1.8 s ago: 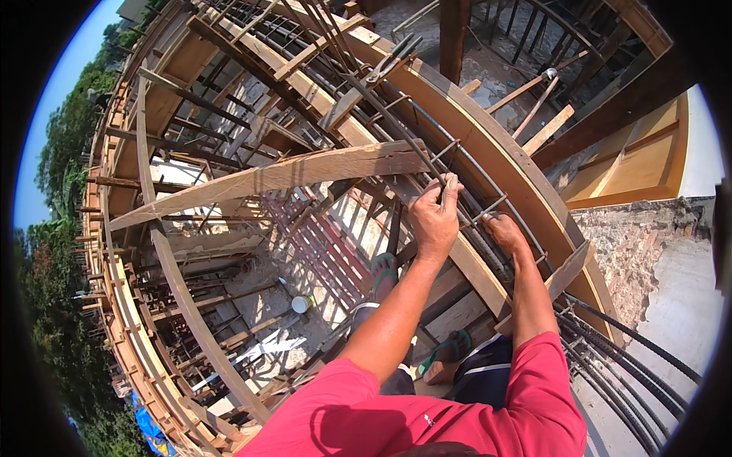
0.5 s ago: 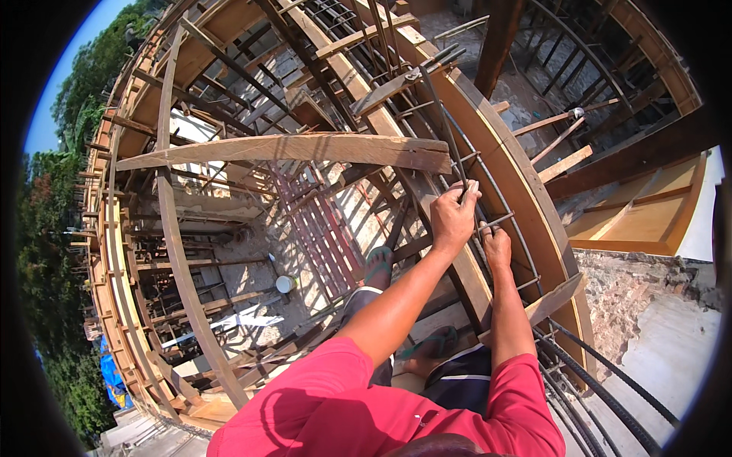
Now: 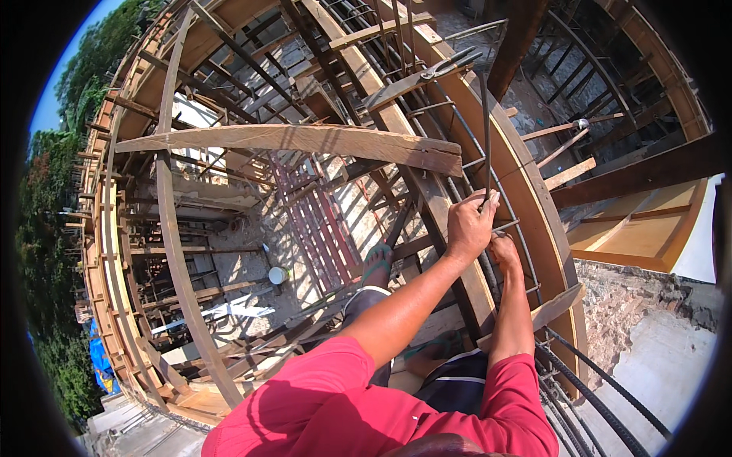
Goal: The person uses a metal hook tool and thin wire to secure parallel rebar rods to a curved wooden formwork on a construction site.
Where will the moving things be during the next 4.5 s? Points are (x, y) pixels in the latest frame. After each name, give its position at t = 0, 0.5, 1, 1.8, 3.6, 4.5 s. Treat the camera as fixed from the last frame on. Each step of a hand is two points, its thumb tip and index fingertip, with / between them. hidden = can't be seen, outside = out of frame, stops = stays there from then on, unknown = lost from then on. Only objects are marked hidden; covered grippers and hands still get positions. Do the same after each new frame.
metal hook tool: (487, 166) (499, 170) (496, 163) (487, 162) (464, 156) (454, 151)
thin tie wire strands: (489, 174) (503, 182) (500, 180) hidden hidden hidden
long steel rebar rod: (495, 240) (500, 242) (498, 236) (496, 234) (487, 221) (485, 218)
left hand: (496, 194)/(493, 196) (499, 199)/(499, 198) (497, 199)/(498, 197) (493, 194)/(493, 198) (486, 182)/(483, 186) (476, 175)/(473, 175)

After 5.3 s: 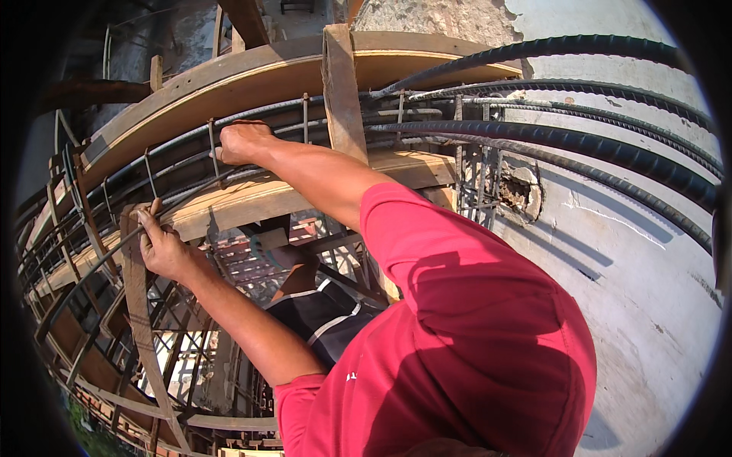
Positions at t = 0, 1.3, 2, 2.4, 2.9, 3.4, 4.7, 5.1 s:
metal hook tool: (121, 242) (135, 208) (133, 205) (123, 243) (121, 306) (111, 281) outside outside
long steel rebar rod: (217, 153) (235, 144) (236, 140) (235, 144) (225, 141) (233, 143) (236, 140) (239, 126)
left hand: (141, 212)/(151, 203) (157, 192)/(171, 187) (157, 191)/(170, 186) (127, 229)/(134, 213) (109, 285)/(123, 257) (105, 251)/(127, 232) unknown
right hand: (218, 157)/(232, 146) (223, 148)/(245, 137) (224, 145)/(246, 133) (222, 146)/(244, 137) (213, 141)/(238, 141) (225, 146)/(242, 145) (221, 147)/(245, 142) (227, 137)/(251, 137)

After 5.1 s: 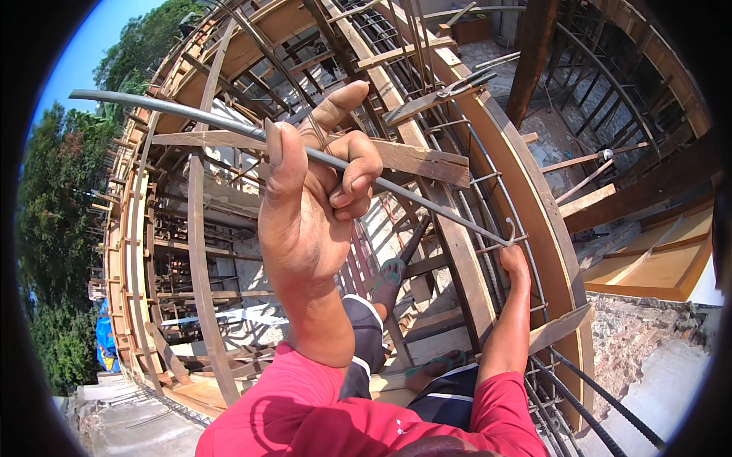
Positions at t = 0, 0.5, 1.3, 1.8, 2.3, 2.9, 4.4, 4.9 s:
metal hook tool: (315, 154) (275, 151) (271, 153) (276, 150) (284, 146) (289, 147) (293, 146) (299, 143)
thin tie wire strands: (317, 131) (278, 120) (273, 122) (278, 120) (286, 120) (291, 119) (297, 119) (302, 116)
left hand: (238, 126)/(354, 93) (246, 118)/(297, 95) (244, 118)/(295, 99) (249, 117)/(299, 98) (259, 115)/(305, 97) (260, 114)/(309, 98) (270, 112)/(317, 100) (274, 110)/(320, 100)

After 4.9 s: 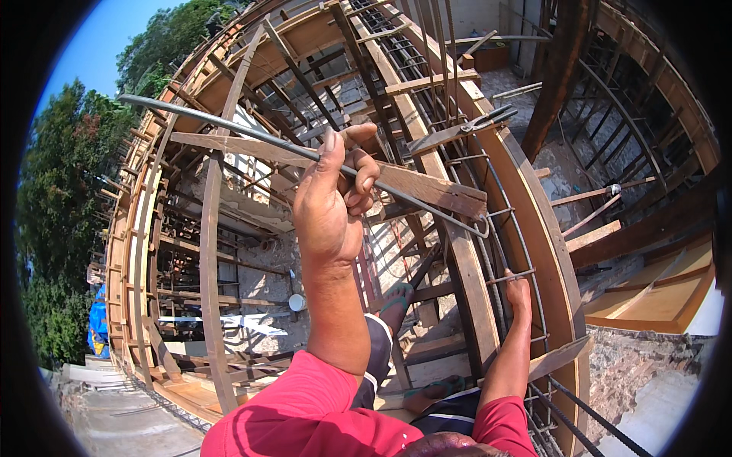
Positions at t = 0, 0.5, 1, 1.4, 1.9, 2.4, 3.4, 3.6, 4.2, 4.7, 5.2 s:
metal hook tool: (344, 169) (337, 172) (357, 165) (376, 161) (347, 163) (353, 155) (361, 159) (358, 165) (379, 158) (393, 165) (397, 168)
long steel rebar rod: (511, 274) (510, 274) (501, 267) (501, 269) (499, 272) (499, 271) (504, 288) (501, 272) (504, 296) stops
left hand: (325, 134)/(367, 130) (318, 140)/(361, 134) (299, 127)/(337, 118) (321, 116)/(354, 117) (295, 125)/(324, 122) (292, 119)/(328, 116) (303, 128)/(329, 123) (308, 123)/(334, 121) (319, 117)/(348, 119) (330, 112)/(358, 111) (370, 123)/(396, 123)
right hand: (507, 270)/(506, 278) (504, 269)/(504, 279) (500, 267)/(499, 274) (497, 269)/(495, 276) (499, 272)/(497, 282) (497, 271)/(497, 277) (497, 284)/(500, 295) (496, 271)/(496, 286) (499, 302)/(500, 306) (503, 308)/(501, 300) (509, 307)/(507, 301)

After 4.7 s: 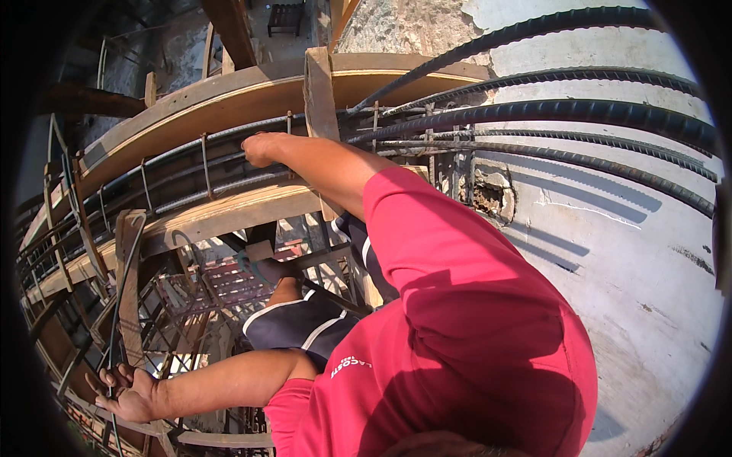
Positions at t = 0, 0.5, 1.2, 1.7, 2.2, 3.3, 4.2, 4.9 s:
metal hook tool: (116, 326) (112, 346) (113, 354) (117, 381) (125, 382) (163, 368) (144, 298) (159, 275)
long steel rebar rod: (245, 154) (247, 153) (260, 152) (258, 152) (247, 158) (251, 152) (253, 144) (242, 154)
left hand: (100, 401)/(89, 373) (92, 387)/(83, 355) (99, 396)/(87, 366) (107, 411)/(95, 382) (113, 422)/(100, 393) (142, 379)/(140, 351) (145, 288)/(159, 272) (155, 258)/(173, 245)
right hand: (258, 159)/(253, 159) (256, 155)/(252, 153) (256, 154)/(263, 147) (252, 155)/(260, 142) (250, 160)/(258, 148) (258, 184)/(258, 148) (257, 176)/(255, 137) (253, 186)/(255, 162)

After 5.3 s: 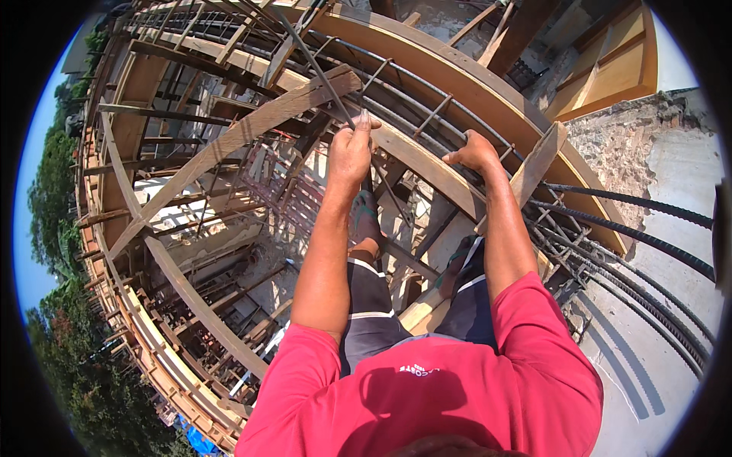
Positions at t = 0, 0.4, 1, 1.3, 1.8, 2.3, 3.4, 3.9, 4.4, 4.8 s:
metal hook tool: (349, 121) (376, 111) (376, 110) (379, 106) (381, 104) (382, 102) (371, 97) (376, 95) (374, 98) (359, 108)
left hand: (364, 117)/(379, 127) (383, 116)/(389, 129) (385, 112)/(390, 125) (387, 111)/(387, 121) (388, 110)/(382, 117) (389, 109)/(383, 115) (374, 112)/(377, 123) (384, 108)/(378, 116) (381, 110)/(375, 116) (371, 109)/(377, 121)

